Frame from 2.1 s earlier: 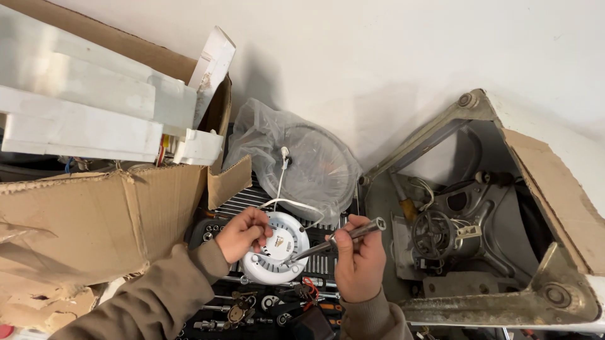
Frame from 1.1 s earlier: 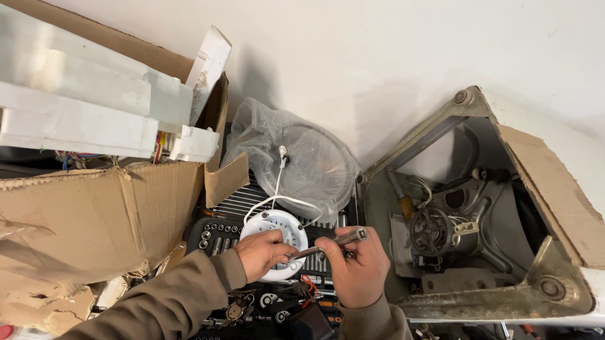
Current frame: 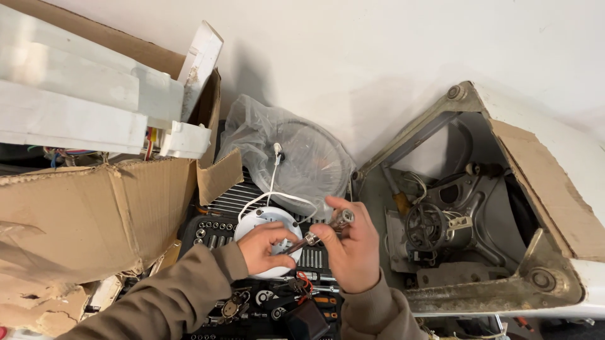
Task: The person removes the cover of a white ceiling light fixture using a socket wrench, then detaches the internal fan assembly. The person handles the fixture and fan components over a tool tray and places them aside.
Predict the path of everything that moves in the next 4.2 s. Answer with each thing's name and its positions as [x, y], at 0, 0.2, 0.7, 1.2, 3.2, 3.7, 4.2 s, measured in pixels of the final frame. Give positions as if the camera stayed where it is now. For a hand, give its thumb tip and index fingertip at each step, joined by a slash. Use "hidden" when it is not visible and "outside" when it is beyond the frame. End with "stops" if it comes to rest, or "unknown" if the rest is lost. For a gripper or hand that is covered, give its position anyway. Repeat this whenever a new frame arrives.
metal socket wrench: [317, 235] [323, 227] [312, 223] [314, 224] hidden [359, 238] hidden
left hand: [293, 264]/[289, 246] [292, 258]/[298, 245] [291, 255]/[294, 241] [291, 259]/[289, 243] [311, 182]/[317, 181] [298, 239]/[301, 217] [233, 316]/[229, 291]
right hand: [320, 225]/[335, 199] [327, 221]/[341, 185] [315, 216]/[337, 174] [313, 218]/[334, 180] unknown

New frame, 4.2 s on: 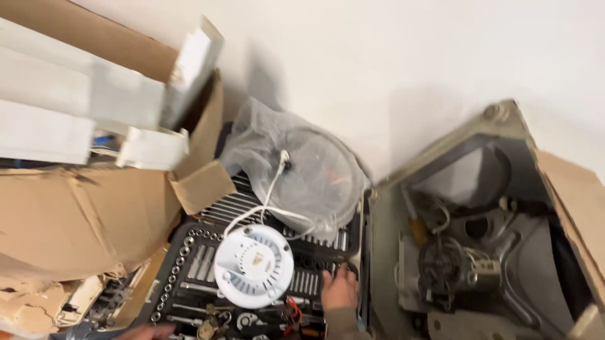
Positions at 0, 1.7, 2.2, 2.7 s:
white fixture housing with fan motor and cord: [251, 281] [251, 281] [251, 281] [235, 271]
left hand: outside/[177, 313] [199, 334]/[181, 258] [211, 329]/[183, 264] [220, 324]/[190, 258]

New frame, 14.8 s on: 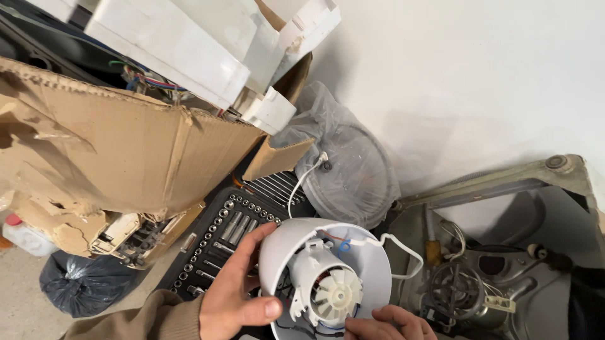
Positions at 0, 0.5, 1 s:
left hand: [272, 304]/[273, 228] [279, 324]/[276, 226] [265, 295]/[286, 239]

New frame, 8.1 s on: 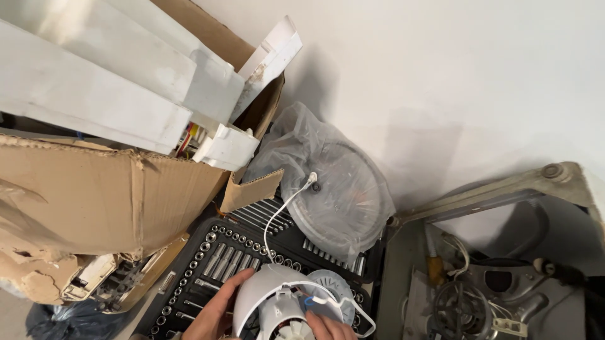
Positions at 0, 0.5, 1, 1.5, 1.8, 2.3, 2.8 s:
metal socket wrench: hidden hidden hidden outside [337, 325] [350, 319] [416, 319]
white fixture housing with fan motor and cord: [286, 310] [286, 298] [287, 304] [305, 272] [316, 271] [318, 266] [325, 273]
left hand: [250, 328]/[251, 268] [248, 309]/[257, 266] [261, 301]/[265, 261] [283, 277]/[295, 263] [304, 280]/[308, 254] [310, 285]/[318, 248] [314, 290]/[323, 249]

